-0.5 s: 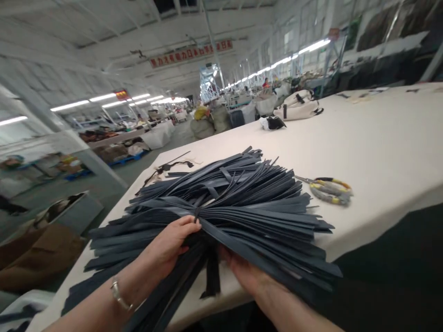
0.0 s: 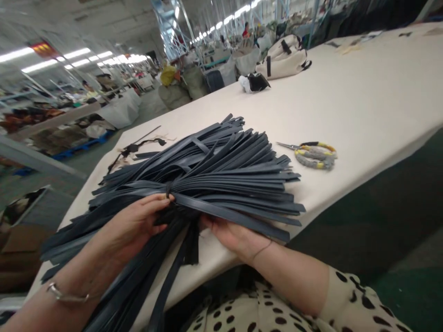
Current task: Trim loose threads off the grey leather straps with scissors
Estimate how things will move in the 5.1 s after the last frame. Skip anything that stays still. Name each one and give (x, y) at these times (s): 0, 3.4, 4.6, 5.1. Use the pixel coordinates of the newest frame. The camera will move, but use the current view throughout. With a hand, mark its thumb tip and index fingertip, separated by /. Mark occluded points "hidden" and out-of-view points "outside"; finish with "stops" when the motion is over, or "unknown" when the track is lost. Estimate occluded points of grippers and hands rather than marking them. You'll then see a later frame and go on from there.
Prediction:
tied bundle of grey leather straps: (176, 203) (31, 157) (147, 187) (143, 184)
left hand: (174, 203)/(175, 199) (13, 151)/outside (100, 182)/(111, 182) (108, 184)/(115, 183)
right hand: (216, 202)/(215, 194) outside (180, 222)/(180, 198) unknown

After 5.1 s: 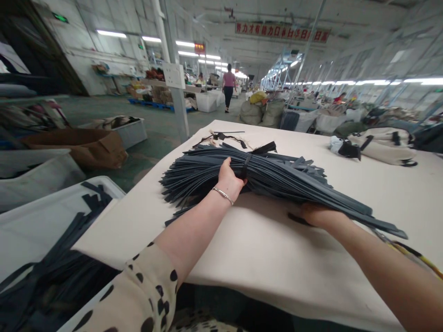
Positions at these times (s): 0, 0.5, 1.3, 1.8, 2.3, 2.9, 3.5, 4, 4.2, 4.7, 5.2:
tied bundle of grey leather straps: (249, 172) (243, 182) (251, 191) (250, 197) (244, 189) (253, 189) (253, 197) (261, 197) (251, 195) (245, 195) (243, 194)
left hand: (231, 157)/(236, 160) (226, 176)/(228, 175) (252, 183)/(242, 176) (264, 174)/(267, 174) (244, 179)/(227, 172) (287, 213)/(290, 191) (265, 230)/(284, 217) (284, 237)/(293, 217) (297, 236)/(298, 215) (304, 216)/(290, 216) (308, 209)/(303, 213)

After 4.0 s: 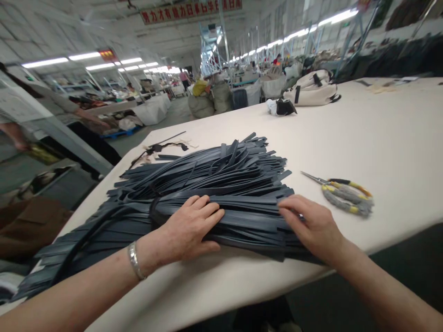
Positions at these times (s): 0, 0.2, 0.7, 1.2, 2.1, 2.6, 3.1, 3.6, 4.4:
tied bundle of grey leather straps: (163, 221) (162, 220) (164, 218) (166, 216) (169, 219) (163, 225) (168, 228) (173, 230) (172, 234)
scissors with yellow and grey wrapped handles: (343, 194) (343, 194) (343, 194) (343, 194) (343, 194) (329, 191) (306, 187) (239, 165) (249, 161)
left hand: (218, 244)/(225, 215) (226, 239)/(229, 211) (234, 208)/(226, 214) (242, 196)/(242, 201) (244, 186)/(244, 192) (219, 173)/(216, 180) (198, 162)/(194, 168) (210, 193)/(214, 189) (212, 197)/(211, 201)
right hand: (279, 213)/(273, 210) (260, 190)/(257, 193) (253, 198)/(250, 194) (253, 197)/(251, 199) (289, 181)/(287, 182) unknown

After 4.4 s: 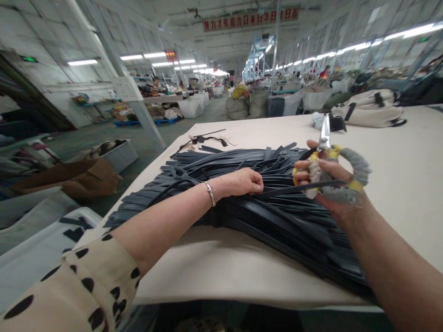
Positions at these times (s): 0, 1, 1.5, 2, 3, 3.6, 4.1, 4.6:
tied bundle of grey leather straps: (225, 212) (218, 212) (215, 209) (215, 209) (214, 206) (220, 205) (219, 206) (227, 200)
scissors with yellow and grey wrapped handles: (328, 164) (316, 218) (310, 243) (305, 240) (297, 234) (310, 230) outside (391, 234)
left hand: (261, 191)/(259, 194) (257, 195)/(257, 201) (255, 192)/(256, 199) (254, 192)/(255, 197) (254, 188)/(254, 193) (251, 174)/(248, 179) outside (286, 211)/(285, 197)

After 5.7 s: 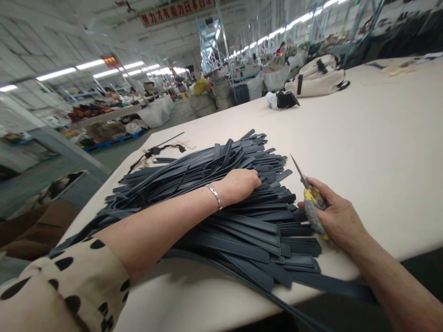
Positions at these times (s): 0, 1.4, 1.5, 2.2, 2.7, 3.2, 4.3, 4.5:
tied bundle of grey leather straps: (180, 231) (147, 237) stops
scissors with yellow and grey wrapped handles: (311, 203) (284, 249) (281, 246) (278, 231) (282, 243) (271, 234) outside outside
left hand: (251, 186)/(252, 192) (244, 173)/(242, 176) (245, 174)/(242, 176) (244, 172)/(241, 176) stops
right hand: (300, 201)/(304, 179) (280, 228)/(255, 227) (281, 223)/(254, 225) (284, 212)/(256, 213) (283, 224)/(255, 224) (272, 215)/(248, 215) outside unknown

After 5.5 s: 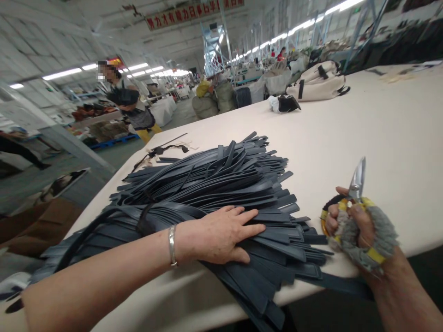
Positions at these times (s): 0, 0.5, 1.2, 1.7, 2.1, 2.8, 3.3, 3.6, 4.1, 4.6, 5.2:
tied bundle of grey leather straps: (158, 231) (172, 227) (171, 235) (172, 240) (162, 242) (146, 257) (164, 246) (165, 242) (166, 238) (146, 240) (147, 236)
scissors with yellow and grey wrapped handles: (354, 217) (360, 216) (357, 220) (352, 218) (347, 216) (343, 214) (348, 221) (344, 225) (347, 227) (288, 223) (268, 210)
left hand: (250, 263)/(267, 231) (237, 210)/(240, 201) (231, 206)/(231, 199) (231, 222)/(240, 218) (227, 214)/(232, 203) (227, 257)/(230, 223) (238, 179)/(242, 181) (242, 181)/(245, 180) (244, 181)/(245, 180) (240, 174)/(239, 179) (240, 174)/(241, 175)
right hand: (349, 205)/(341, 189) (356, 204)/(345, 191) (351, 207)/(342, 191) (347, 207)/(340, 191) (336, 204)/(335, 192) (329, 201)/(330, 191) (328, 208)/(340, 195) (325, 211)/(341, 198) (327, 212)/(337, 193) (290, 212)/(267, 203) (272, 195)/(252, 201)

